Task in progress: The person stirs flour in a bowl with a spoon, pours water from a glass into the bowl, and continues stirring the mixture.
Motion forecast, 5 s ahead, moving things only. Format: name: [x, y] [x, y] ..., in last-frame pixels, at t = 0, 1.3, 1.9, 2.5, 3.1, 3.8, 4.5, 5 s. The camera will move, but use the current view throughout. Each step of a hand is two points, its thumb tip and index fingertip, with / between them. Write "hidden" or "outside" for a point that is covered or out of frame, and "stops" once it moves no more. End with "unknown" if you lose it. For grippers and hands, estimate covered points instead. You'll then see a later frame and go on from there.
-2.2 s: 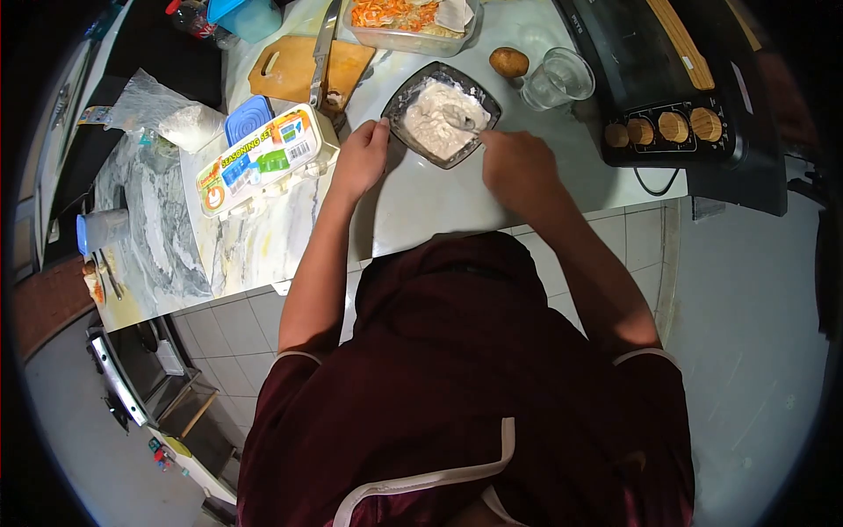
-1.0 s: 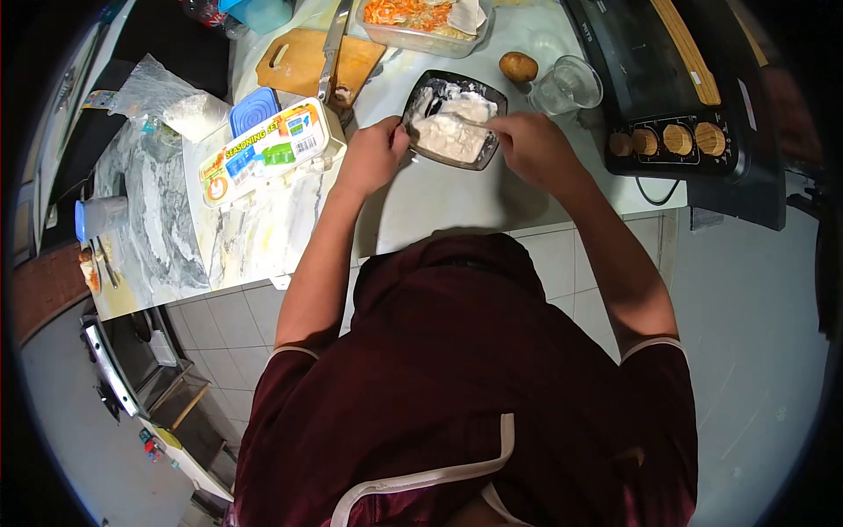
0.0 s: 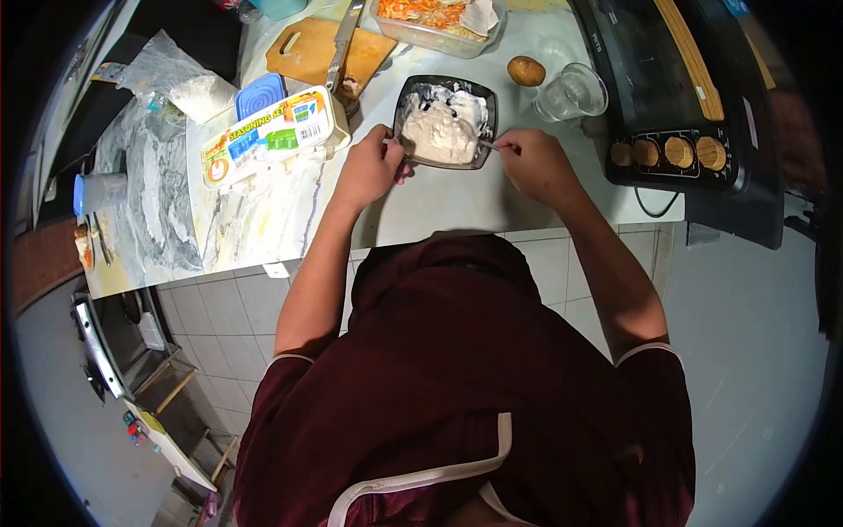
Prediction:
square black bowl of batter: [445, 123] [442, 126] [441, 123] [451, 127] [452, 118] [452, 114] [457, 103] [453, 95]
metal spoon: [483, 142] [458, 141] [459, 146] [485, 121] [472, 126] [469, 111] [471, 108] [457, 102]
left hand: [399, 138]/[397, 142] [395, 152]/[393, 153] [408, 157]/[404, 163] [416, 159]/[413, 166] [398, 110]/[383, 135] [401, 119]/[393, 127] [414, 125]/[404, 139] [419, 125]/[411, 139]
right hand: [507, 144]/[499, 144] [486, 147]/[478, 149] [490, 141]/[480, 143] [504, 141]/[504, 147] [505, 142]/[495, 144] [492, 125]/[484, 127] [493, 130]/[486, 132] [484, 123]/[478, 124]

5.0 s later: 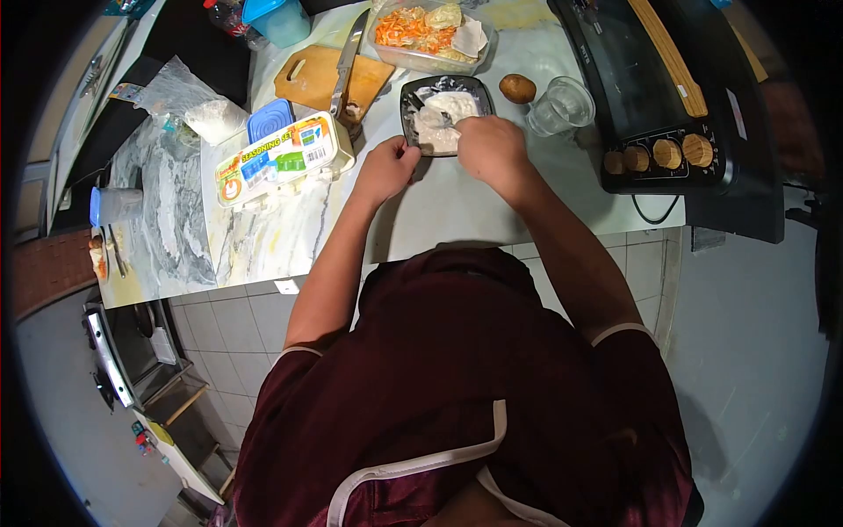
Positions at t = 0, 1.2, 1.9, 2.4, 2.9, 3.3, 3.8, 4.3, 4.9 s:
square black bowl of batter: [447, 116] [448, 122] [447, 120] [453, 125] [449, 124] [448, 127] [446, 130] [445, 135] [445, 137]
metal spoon: [450, 123] [461, 140] [481, 133] [487, 124] [484, 142] [480, 128] [465, 133] [486, 125] [469, 168]
right hand: [476, 141]/[471, 142] [493, 149]/[487, 150] [499, 139]/[499, 143] [515, 132]/[509, 131] [503, 139]/[495, 143] [504, 135]/[497, 133] [496, 142]/[488, 143] [512, 130]/[506, 129] [483, 167]/[478, 168]

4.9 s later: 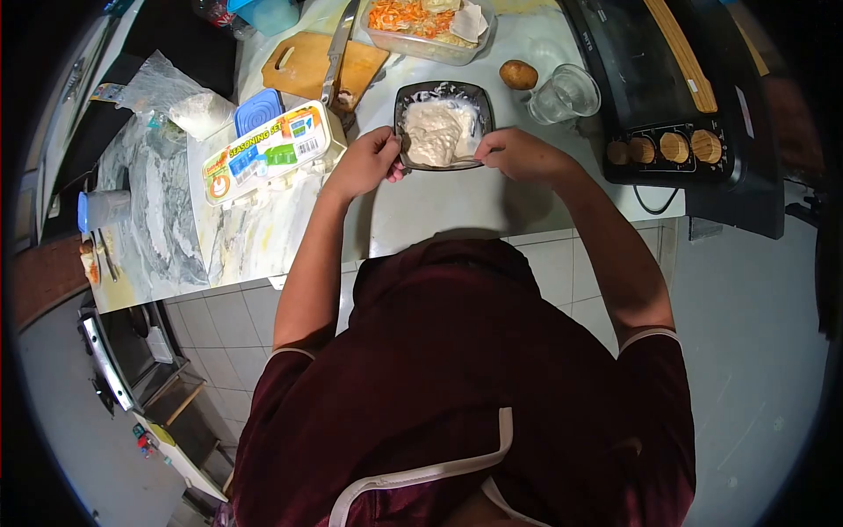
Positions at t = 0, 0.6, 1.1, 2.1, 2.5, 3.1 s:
metal spoon: [469, 158] [480, 129] [480, 139] [481, 123] [441, 119] [480, 121]
right hand: [484, 156]/[479, 157] [496, 135]/[495, 136] [504, 152]/[495, 148] [513, 127]/[497, 122] [473, 126]/[458, 125] [510, 127]/[506, 130]

